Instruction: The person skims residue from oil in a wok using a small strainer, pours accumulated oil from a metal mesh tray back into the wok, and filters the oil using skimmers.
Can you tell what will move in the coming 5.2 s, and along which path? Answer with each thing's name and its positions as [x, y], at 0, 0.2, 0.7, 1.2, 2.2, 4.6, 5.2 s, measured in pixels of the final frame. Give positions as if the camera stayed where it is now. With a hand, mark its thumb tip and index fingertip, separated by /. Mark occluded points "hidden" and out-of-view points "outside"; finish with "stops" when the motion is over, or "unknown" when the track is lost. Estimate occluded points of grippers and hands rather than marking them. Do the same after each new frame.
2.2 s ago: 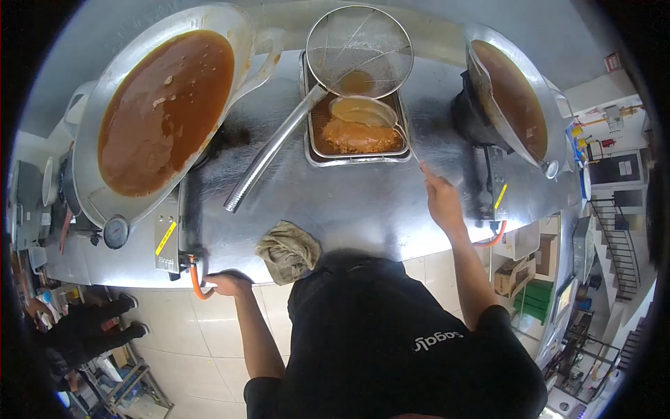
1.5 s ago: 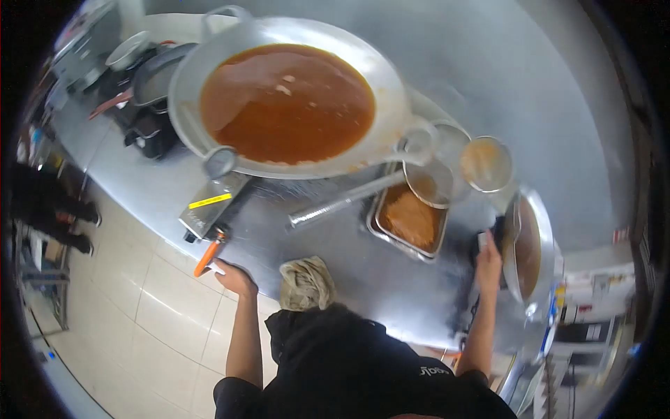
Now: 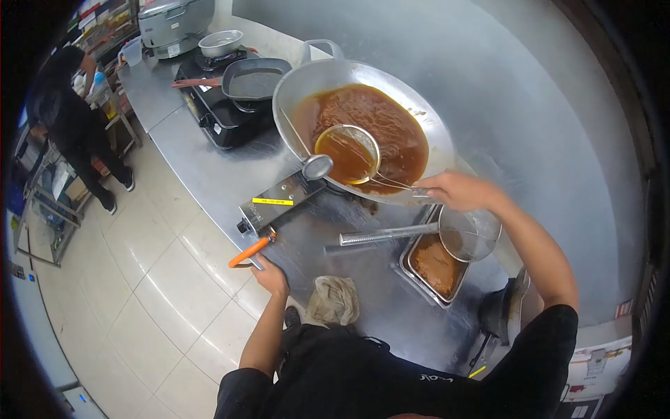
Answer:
small fine-mesh skimmer with wire handle: [347, 154] [362, 159] [423, 134] [487, 228] hidden hidden [530, 129]
right hand: [430, 194]/[415, 186] [449, 208]/[434, 198] [489, 205]/[480, 194] [501, 305]/[499, 292] unknown

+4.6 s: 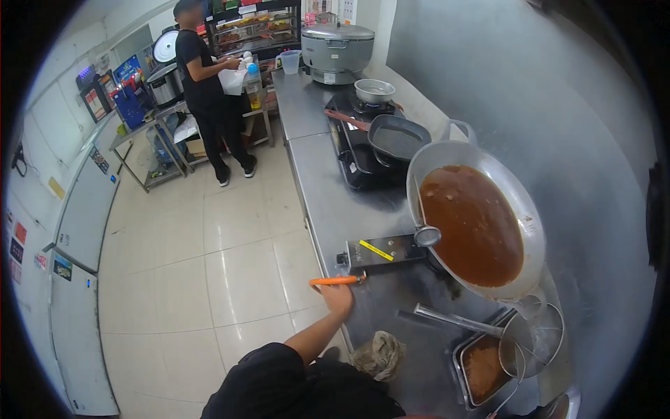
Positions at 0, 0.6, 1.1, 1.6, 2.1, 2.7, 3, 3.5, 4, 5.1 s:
small fine-mesh skimmer with wire handle: hidden [610, 248] [533, 194] [531, 197] [534, 198] [479, 203] [438, 188] [456, 203] [560, 244] [510, 369]

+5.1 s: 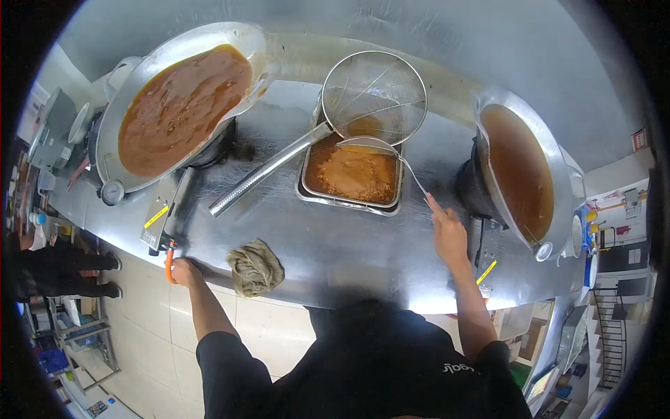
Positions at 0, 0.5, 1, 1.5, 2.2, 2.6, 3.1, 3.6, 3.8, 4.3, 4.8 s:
small fine-mesh skimmer with wire handle: [366, 148] [367, 139] [375, 118] [379, 103] [377, 110] [367, 110] [377, 97] [361, 108] [377, 105] [352, 112] [358, 105]
right hand: [436, 219]/[431, 197] [431, 214]/[428, 192] [422, 193]/[423, 173] [408, 178]/[409, 163] [425, 177]/[419, 163] [416, 180]/[409, 169] [411, 169]/[408, 156] [419, 188]/[412, 168] [422, 181]/[418, 162] [405, 185]/[398, 168] [404, 181]/[397, 163]

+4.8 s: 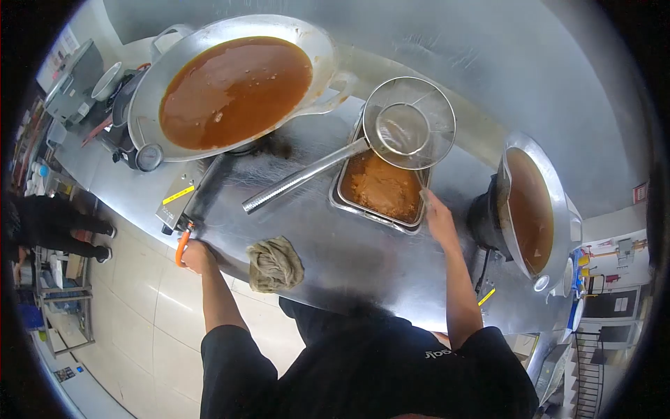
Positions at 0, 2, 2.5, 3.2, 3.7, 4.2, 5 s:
small fine-mesh skimmer with wire handle: [403, 129] hidden hidden [439, 101] outside [259, 3] [212, 68]

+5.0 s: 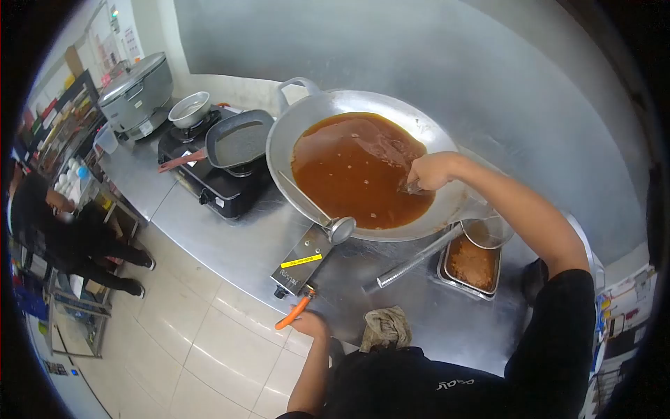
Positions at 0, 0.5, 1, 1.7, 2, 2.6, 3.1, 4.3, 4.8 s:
small fine-mesh skimmer with wire handle: [389, 153] [313, 170] [375, 172] [537, 229] [503, 262] [516, 246] [535, 174] [310, 179] [320, 114]
right hand: [427, 184]/[416, 186] [392, 189]/[375, 188] [451, 196]/[433, 188] [549, 294]/[548, 278] [519, 322]/[525, 304] [511, 318]/[515, 303] [532, 258]/[535, 242] [394, 160]/[380, 165] [396, 131]/[381, 127]

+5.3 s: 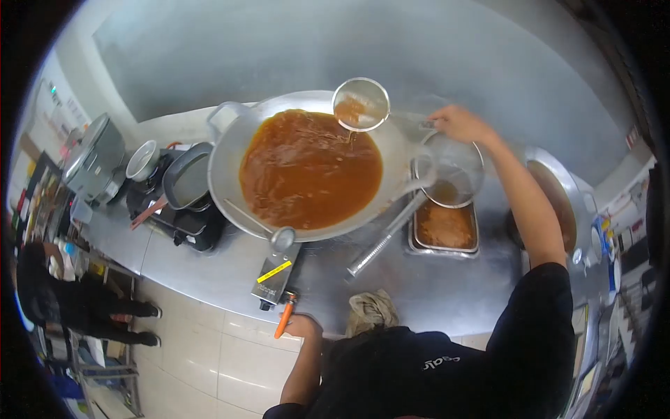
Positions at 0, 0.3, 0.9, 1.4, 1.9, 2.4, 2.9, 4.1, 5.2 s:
small fine-mesh skimmer with wire handle: [361, 105] [463, 117] [460, 222] [497, 162] [343, 94] [293, 146] [234, 191] [470, 181] [461, 230]
right hand: [436, 124]/[428, 118] [524, 172]/[519, 163] [521, 269]/[513, 250] [532, 236]/[529, 221] [424, 112]/[415, 104] [343, 169]/[346, 166] [313, 197]/[321, 202] [516, 250]/[513, 238] [483, 288]/[489, 275]

